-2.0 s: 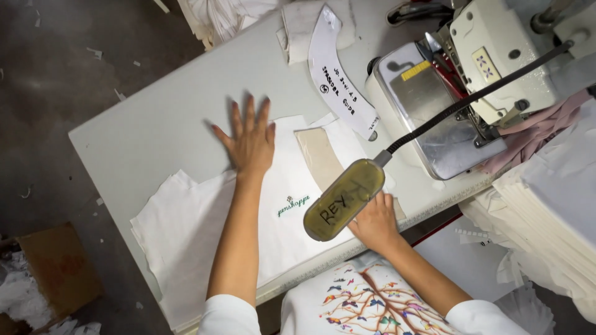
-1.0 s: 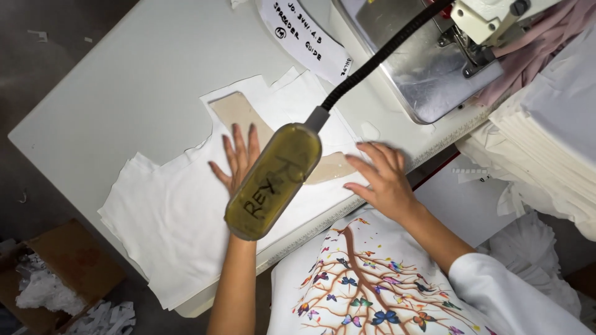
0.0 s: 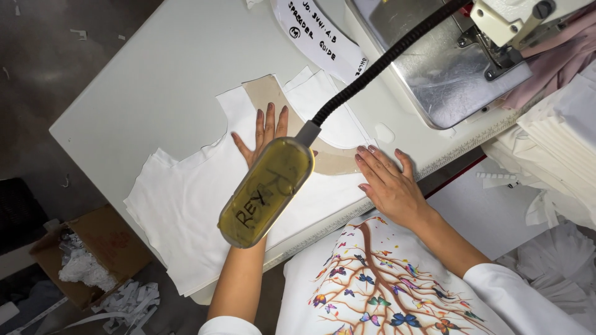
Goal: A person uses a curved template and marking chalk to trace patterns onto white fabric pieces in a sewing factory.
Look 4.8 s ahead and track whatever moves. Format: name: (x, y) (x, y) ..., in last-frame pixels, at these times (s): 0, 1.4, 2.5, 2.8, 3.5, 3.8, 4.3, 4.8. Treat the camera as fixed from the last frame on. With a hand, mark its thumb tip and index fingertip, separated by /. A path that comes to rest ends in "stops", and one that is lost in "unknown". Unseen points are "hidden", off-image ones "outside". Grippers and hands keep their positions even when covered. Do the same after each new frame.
curved template, brown on one side and white with an L label on the other: (292, 126) (297, 127) (298, 125) (298, 125) (302, 146) (303, 149) (305, 147) (310, 140)
white marking chalk: (385, 133) (385, 133) (385, 133) (385, 133) hidden hidden hidden (292, 112)
left hand: (300, 144)/(286, 106) (328, 156)/(286, 108) (331, 158)/(285, 109) (324, 151)/(289, 107) (325, 165)/(285, 113) (329, 172)/(284, 113) (329, 173)/(285, 112) (331, 174)/(293, 116)
right hand: (361, 185)/(356, 160) (363, 185)/(358, 160) (365, 184)/(359, 160) (367, 182)/(359, 162) (378, 153)/(371, 141) (361, 155)/(354, 141) (365, 160)/(363, 144) (291, 114)/(286, 105)

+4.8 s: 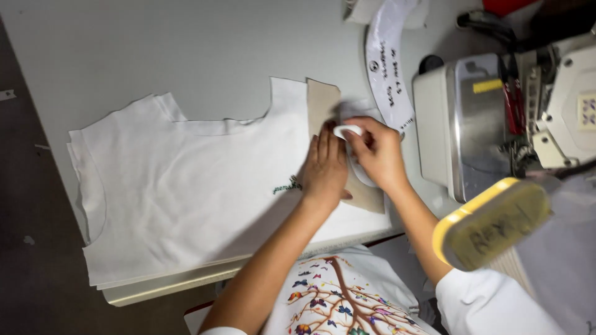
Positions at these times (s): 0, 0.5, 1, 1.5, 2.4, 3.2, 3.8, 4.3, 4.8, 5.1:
curved template, brown on one side and white with an L label on the other: (343, 163) (352, 168) (337, 158) (332, 154) (330, 157) (326, 147) (155, 228) (151, 227) (151, 222) (150, 220)
white marking chalk: (347, 131) (354, 149) (360, 167) (333, 175) hidden hidden hidden hidden hidden hidden
left hand: (346, 201)/(339, 135) (346, 201)/(340, 140) (346, 200)/(337, 133) (320, 150)/(333, 121) (287, 194)/(280, 155) (170, 275)/(139, 252) (187, 307)/(145, 282) (190, 311)/(147, 289) (190, 307)/(147, 285) (191, 305)/(147, 283)
right hand: (346, 132)/(346, 122) (311, 98)/(305, 95) (366, 169)/(367, 161) (333, 176)/(330, 168) (368, 182)/(357, 184) (333, 191)/(334, 203) (170, 247)/(179, 251) (163, 214)/(170, 224) (162, 210)/(168, 219) (160, 207)/(167, 216)

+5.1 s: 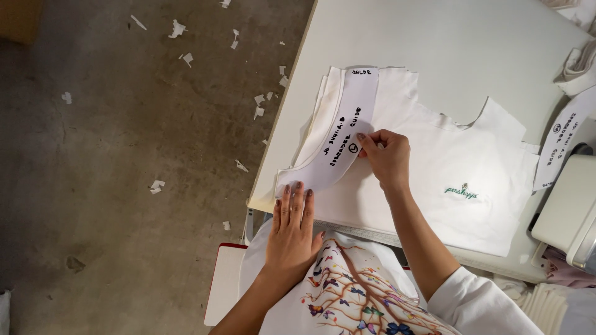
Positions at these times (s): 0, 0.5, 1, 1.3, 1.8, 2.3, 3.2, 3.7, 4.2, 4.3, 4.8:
white marking chalk: hidden hidden hidden hidden hidden hidden (377, 80) (385, 122) (356, 152) (350, 158) (342, 181)
left hand: (321, 232)/(311, 193) (319, 230)/(310, 192) (317, 229)/(308, 191) (316, 230)/(308, 192) (314, 233)/(307, 193) (329, 156)/(362, 105) (332, 138)/(360, 105) (332, 157)/(363, 109) (335, 142)/(364, 109) (329, 145)/(365, 107) (336, 160)/(361, 116)
right hand: (360, 136)/(361, 146) (361, 139)/(360, 145) (361, 139)/(359, 146) (361, 138)/(359, 146) (359, 138)/(359, 145) (357, 138)/(361, 144) (376, 85)/(375, 75) (384, 126)/(380, 119) (359, 152)/(352, 153) (348, 170)/(346, 168) (347, 185)/(339, 176)

